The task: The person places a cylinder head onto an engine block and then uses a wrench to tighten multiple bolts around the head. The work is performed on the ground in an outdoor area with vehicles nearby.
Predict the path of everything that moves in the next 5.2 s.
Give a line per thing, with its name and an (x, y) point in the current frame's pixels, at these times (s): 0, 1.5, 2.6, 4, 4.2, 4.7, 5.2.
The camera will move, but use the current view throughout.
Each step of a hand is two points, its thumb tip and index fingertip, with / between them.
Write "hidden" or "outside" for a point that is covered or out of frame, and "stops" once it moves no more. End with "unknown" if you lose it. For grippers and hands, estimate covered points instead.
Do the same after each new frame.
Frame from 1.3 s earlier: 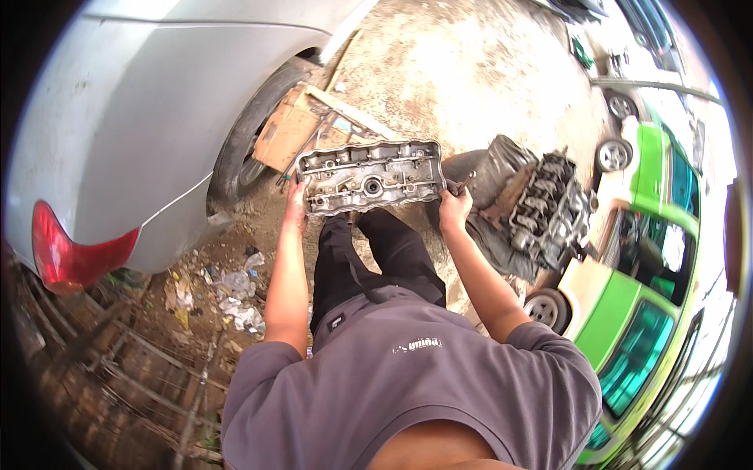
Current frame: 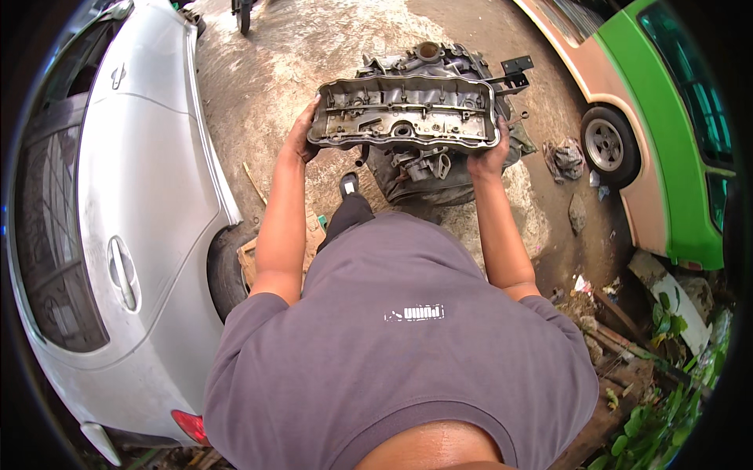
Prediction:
silver metal valve cover: (404, 114) (398, 93) (359, 124) (387, 132) (392, 133) (404, 130) (401, 127)
left hand: (317, 97)/(335, 99) (389, 1)/(409, 32) (369, 44)/(377, 69) (375, 82)/(383, 71) (379, 78)/(386, 66) (386, 76)/(394, 67) (380, 78)/(390, 68)
right hand: (497, 119)/(486, 110) (436, 172)/(437, 157) (361, 198)/(370, 194) (409, 180)/(404, 205) (414, 184)/(408, 207) (421, 177)/(416, 199) (416, 178)/(409, 198)

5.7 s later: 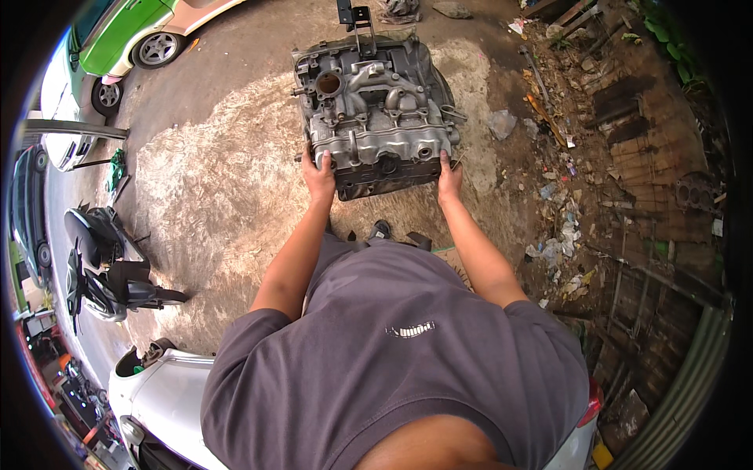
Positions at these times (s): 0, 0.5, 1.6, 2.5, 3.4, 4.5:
long steel bolt: hidden hidden hidden (464, 177) (414, 329) (441, 268)
left hand: (327, 150)/(309, 142) (330, 154)/(309, 150) (333, 154)/(306, 144) (325, 145)/(328, 128) (414, 238)/(426, 231) (422, 229)/(425, 222)
right hand: (442, 151)/(454, 163) (437, 146)/(448, 160) (440, 139)/(433, 153) (462, 185)/(456, 183) (409, 332)/(409, 326) (437, 273)/(443, 270)

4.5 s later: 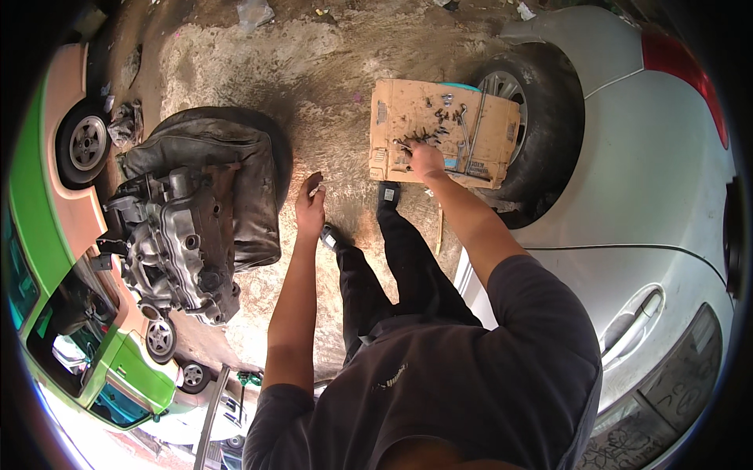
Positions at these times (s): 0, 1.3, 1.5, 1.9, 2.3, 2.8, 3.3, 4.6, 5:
long steel bolt: hidden (408, 208) (405, 208) (349, 237) (276, 285) (248, 320) (245, 324) (239, 281) (249, 286)
long steel bolt: (404, 146) (425, 186) (425, 188) (351, 218) (276, 274) (271, 308) (262, 323) (257, 270) (271, 285)
small steel wrench: (424, 142) (427, 205) (426, 209) (363, 236) hidden hidden hidden hidden hidden
left hand: (322, 187)/(318, 174) (401, 214)/(393, 221) (396, 217)/(389, 222) (327, 249)/(335, 248) (261, 289)/(272, 290) (233, 329)/(242, 330) (234, 329)/(244, 319) (237, 290)/(186, 278) (236, 293)/(188, 277)
right hand: (407, 155)/(409, 143) (412, 220)/(412, 201) (406, 223)/(407, 204) (343, 253)/(340, 231) (280, 293)/(273, 273) (262, 322)/(257, 301) (255, 334)/(252, 319) (247, 283)/(253, 274) (255, 291)/(261, 284)

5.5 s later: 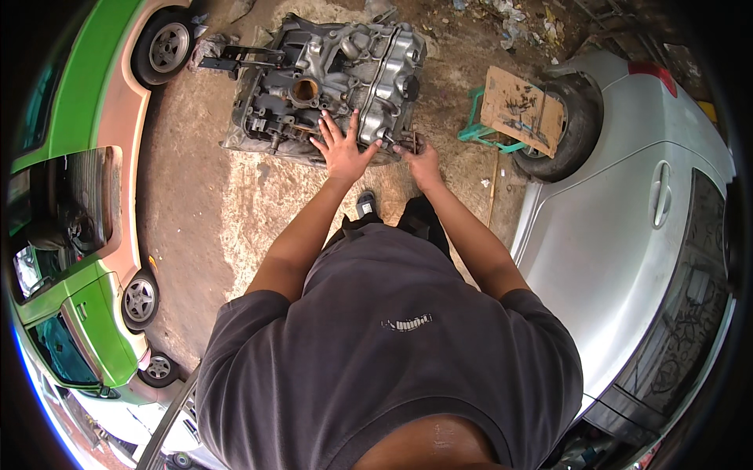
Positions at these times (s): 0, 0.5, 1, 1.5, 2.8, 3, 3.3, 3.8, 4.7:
long steel bolt: (414, 141) (409, 130) (403, 129) (424, 120) (440, 85) (440, 93) (422, 106) (401, 132) (407, 134)
small steel wrench: hidden hidden hidden hidden (410, 101) (366, 112) (326, 148) hidden hidden
right hand: (396, 144)/(401, 139) (391, 141)/(394, 135) (390, 141)/(394, 134) (422, 125)/(417, 119) (435, 95)/(430, 89) (431, 94)/(427, 93) (415, 111)/(413, 111) (384, 142)/(393, 133) (390, 135)/(400, 130)

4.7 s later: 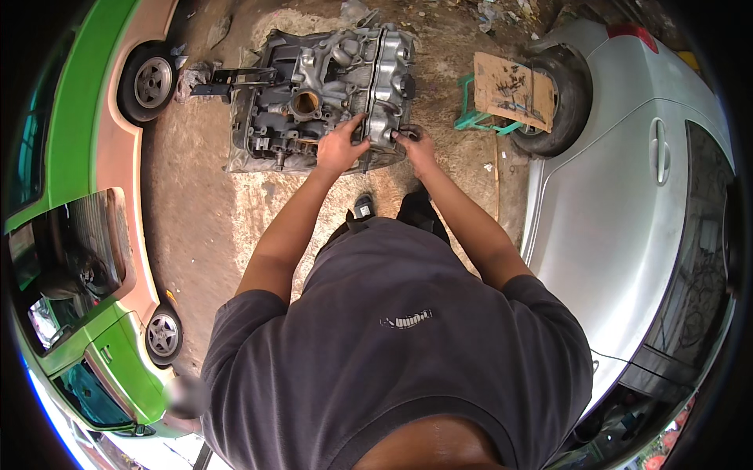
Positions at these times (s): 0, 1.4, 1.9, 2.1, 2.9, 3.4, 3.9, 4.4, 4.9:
left hand: (369, 140)/(363, 114) (371, 148)/(366, 117) stops

